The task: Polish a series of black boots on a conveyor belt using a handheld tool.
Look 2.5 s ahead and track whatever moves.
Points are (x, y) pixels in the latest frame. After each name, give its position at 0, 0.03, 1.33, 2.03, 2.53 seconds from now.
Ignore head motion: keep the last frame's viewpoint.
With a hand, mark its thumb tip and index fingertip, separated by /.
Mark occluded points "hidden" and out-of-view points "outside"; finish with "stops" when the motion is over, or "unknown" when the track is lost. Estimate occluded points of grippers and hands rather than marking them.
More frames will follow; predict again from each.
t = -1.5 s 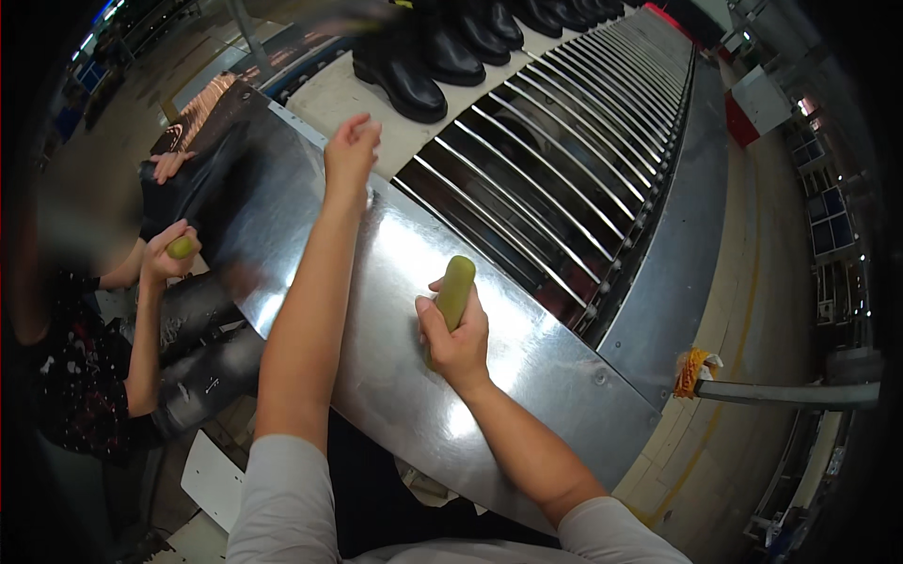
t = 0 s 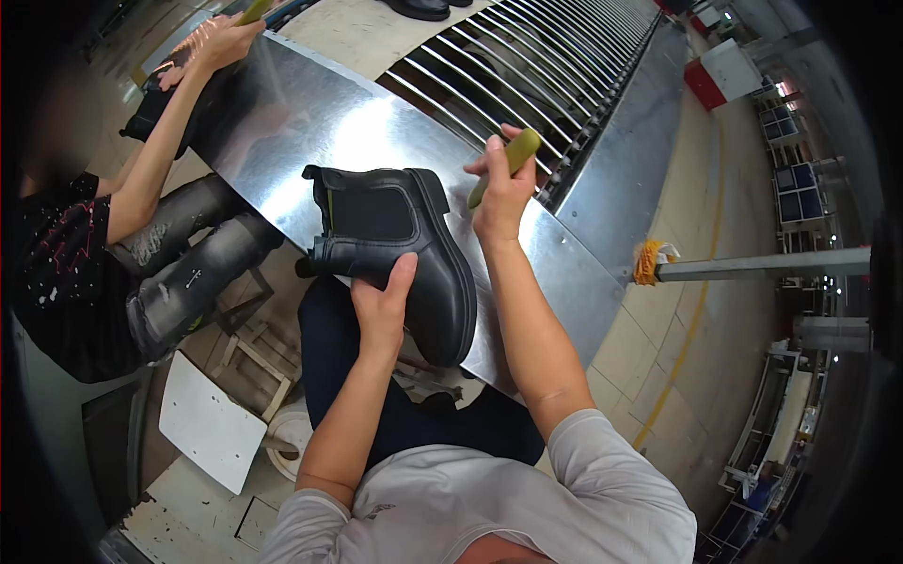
black leather Chelsea boot: (405, 254) (407, 253) (411, 250) (393, 325) (366, 326)
olive-green polishing stick: (502, 168) (512, 170) (542, 304) (531, 312) (485, 282)
left hand: (395, 257)/(385, 238) (399, 258)/(389, 240) (405, 245)/(395, 235) (365, 351)/(356, 297) (360, 358)/(345, 302)
right hand: (498, 139)/(501, 132) (506, 137)/(505, 130) (534, 303)/(498, 309) (535, 281)/(516, 264) (512, 245)/(495, 252)

